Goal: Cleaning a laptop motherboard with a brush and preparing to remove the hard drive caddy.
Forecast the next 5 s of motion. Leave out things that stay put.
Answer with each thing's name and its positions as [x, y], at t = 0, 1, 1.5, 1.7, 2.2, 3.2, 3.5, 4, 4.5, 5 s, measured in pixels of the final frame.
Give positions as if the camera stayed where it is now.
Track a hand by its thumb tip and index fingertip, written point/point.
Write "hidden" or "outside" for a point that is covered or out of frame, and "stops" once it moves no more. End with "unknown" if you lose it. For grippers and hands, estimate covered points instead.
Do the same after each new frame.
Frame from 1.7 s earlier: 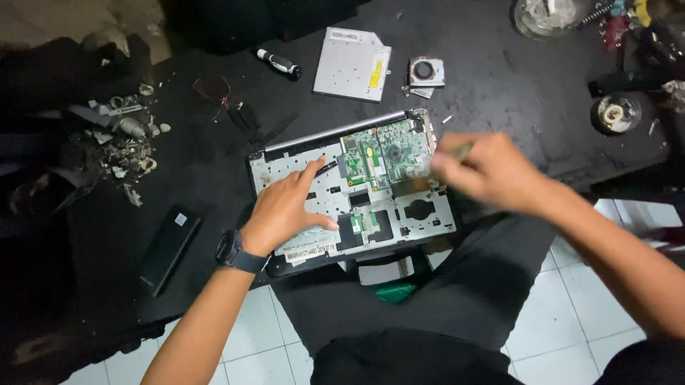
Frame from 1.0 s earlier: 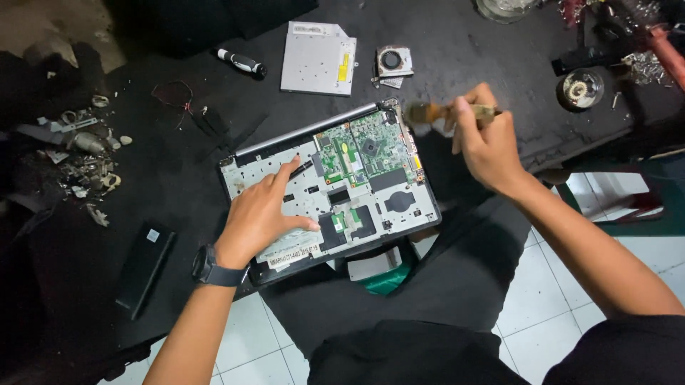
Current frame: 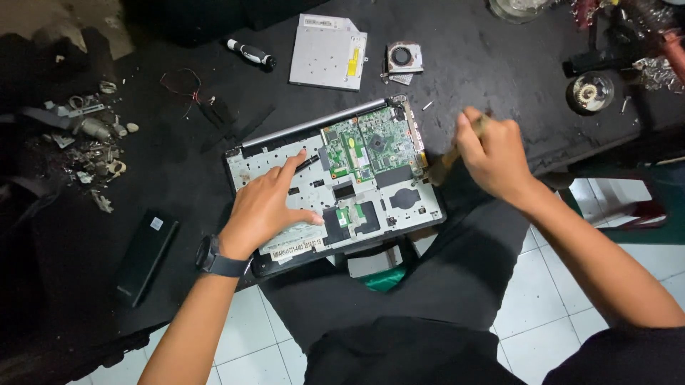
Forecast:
wooden-handled paintbrush: [453, 154] [412, 96] [376, 141] [358, 115] [353, 155] [352, 137] [360, 133] [379, 123] [390, 99] [359, 109]
right hand: [458, 117]/[462, 148] [413, 102]/[414, 105] [371, 114]/[377, 131] [360, 112]/[362, 126] [345, 122]/[352, 146] [348, 113]/[355, 136] [355, 111]/[367, 136] [374, 91]/[378, 115] [392, 76]/[396, 96] [349, 100]/[357, 109]

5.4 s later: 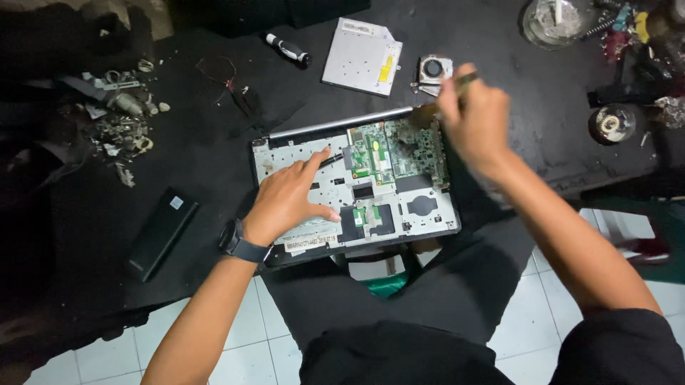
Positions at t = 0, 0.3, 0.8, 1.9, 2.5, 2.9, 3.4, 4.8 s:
wooden-handled paintbrush: [437, 104] [481, 113] [483, 196] [379, 140] [390, 110] [411, 126] [433, 146] [272, 117]
slim black precision screwdriver: [323, 164] [325, 163] [326, 163] [325, 165] [323, 164] [323, 164] [325, 164] [323, 237]
left hand: [335, 221]/[329, 153] [335, 222]/[329, 153] [335, 221]/[329, 153] [335, 221]/[330, 155] [336, 222]/[329, 156] [334, 221]/[329, 154] [334, 220]/[329, 153] [300, 232]/[330, 207]
right hand: [443, 81]/[448, 94] [497, 96]/[491, 111] [502, 185]/[487, 193] [385, 115]/[385, 132] [389, 101]/[391, 115] [414, 107]/[418, 123] [431, 112]/[437, 134] [269, 126]/[295, 121]

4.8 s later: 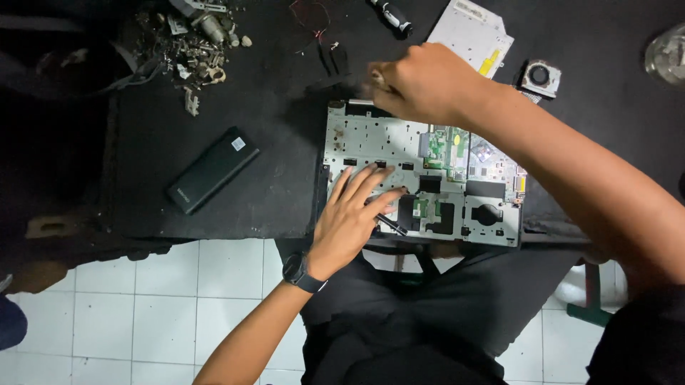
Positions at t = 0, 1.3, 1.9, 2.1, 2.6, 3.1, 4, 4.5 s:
wooden-handled paintbrush: [371, 81] [337, 146] [391, 218] [417, 234] [547, 237] [580, 175] [519, 138] [448, 133]
slim black precision screwdriver: [383, 219] [239, 263] [287, 198] [336, 181] [356, 179] [351, 180] stops
left hand: [359, 207]/[401, 191] [246, 249]/[266, 245] [311, 197]/[307, 188] [347, 202]/[343, 175] [368, 219]/[362, 165] [360, 220]/[358, 166] [356, 217]/[356, 164] [352, 216]/[354, 167]
right hand: [367, 90]/[393, 91] [319, 139]/[330, 147] [381, 217]/[397, 224] [421, 236]/[423, 237] [581, 212]/[573, 239] [619, 164]/[598, 185] [543, 115]/[546, 138] [448, 128]/[452, 136]

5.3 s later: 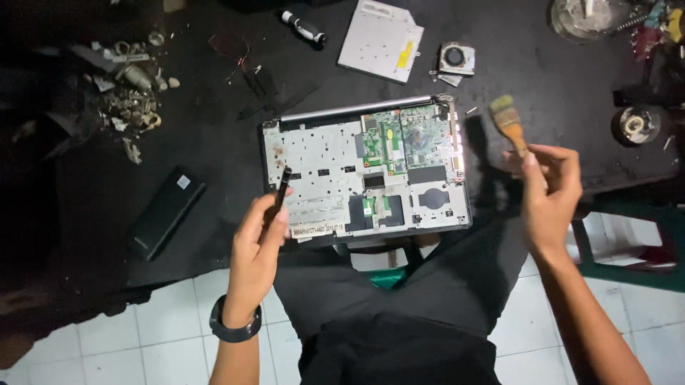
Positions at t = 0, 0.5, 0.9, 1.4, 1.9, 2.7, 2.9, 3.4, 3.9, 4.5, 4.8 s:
slim black precision screwdriver: [281, 191] [362, 195] [417, 197] [450, 82] [396, 66] [398, 65] [399, 65] [402, 67] [406, 67] [408, 65] [452, 53]
left hand: [283, 214]/[292, 190] [347, 217]/[361, 205] [393, 216]/[403, 208] [369, 150]/[363, 114] [366, 147]/[363, 127] [366, 146]/[365, 129] [366, 146]/[365, 128] [366, 147]/[365, 126] [367, 146]/[367, 126] [367, 146]/[368, 127] [367, 146]/[370, 120]
right hand: [527, 156]/[531, 149] [543, 147]/[545, 144] [433, 213]/[431, 167] [422, 97]/[470, 52] [384, 80]/[421, 36] [383, 82]/[419, 41] [384, 82]/[419, 42] [385, 80]/[420, 42] [387, 80]/[425, 40] [390, 77]/[428, 38] [428, 65]/[485, 27]

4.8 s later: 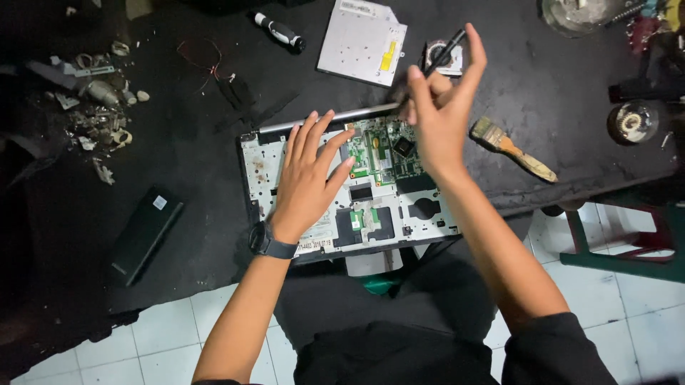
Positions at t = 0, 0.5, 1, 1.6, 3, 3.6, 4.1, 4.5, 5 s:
wooden-handled paintbrush: [513, 150] [516, 151] [518, 152] [512, 114] [393, 103] [405, 97] stops
slim black precision screwdriver: [436, 64] [461, 140] stops
left hand: [351, 160]/[353, 132] [352, 161]/[345, 132] [350, 162]/[347, 132] [349, 160]/[347, 134] [351, 159]/[341, 141] [351, 159]/[352, 137] [353, 156]/[349, 134] [304, 122]/[352, 125] [333, 137]/[340, 119]
right hand: [412, 71]/[472, 29] [483, 134]/[515, 88] [512, 159]/[530, 150] [510, 128]/[530, 113] [396, 84]/[398, 98] [420, 72]/[422, 89] stops

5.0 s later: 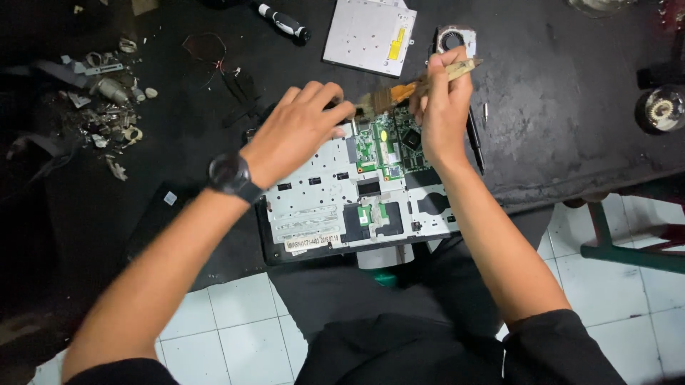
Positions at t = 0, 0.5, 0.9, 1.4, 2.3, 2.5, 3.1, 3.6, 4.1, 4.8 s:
wooden-handled paintbrush: [415, 88] [392, 104] [398, 94] [414, 90] [412, 92] [412, 91] [414, 88] [413, 89] [399, 92] [392, 109]
left hand: [339, 132]/[346, 113] [354, 157]/[350, 123] [353, 157]/[351, 135] [354, 157]/[361, 129] [359, 154]/[356, 130] [362, 151]/[356, 127] [367, 145]/[358, 125] [369, 144]/[356, 124] [371, 168]/[347, 117] [370, 166]/[348, 117]
right hand: [433, 60]/[432, 79] [399, 74]/[402, 93] [403, 75]/[403, 89] [427, 61]/[429, 81] [427, 61]/[426, 81] [426, 62]/[427, 81] [429, 61]/[429, 79] [429, 60]/[429, 79] [405, 71]/[407, 87] [396, 78]/[405, 95]

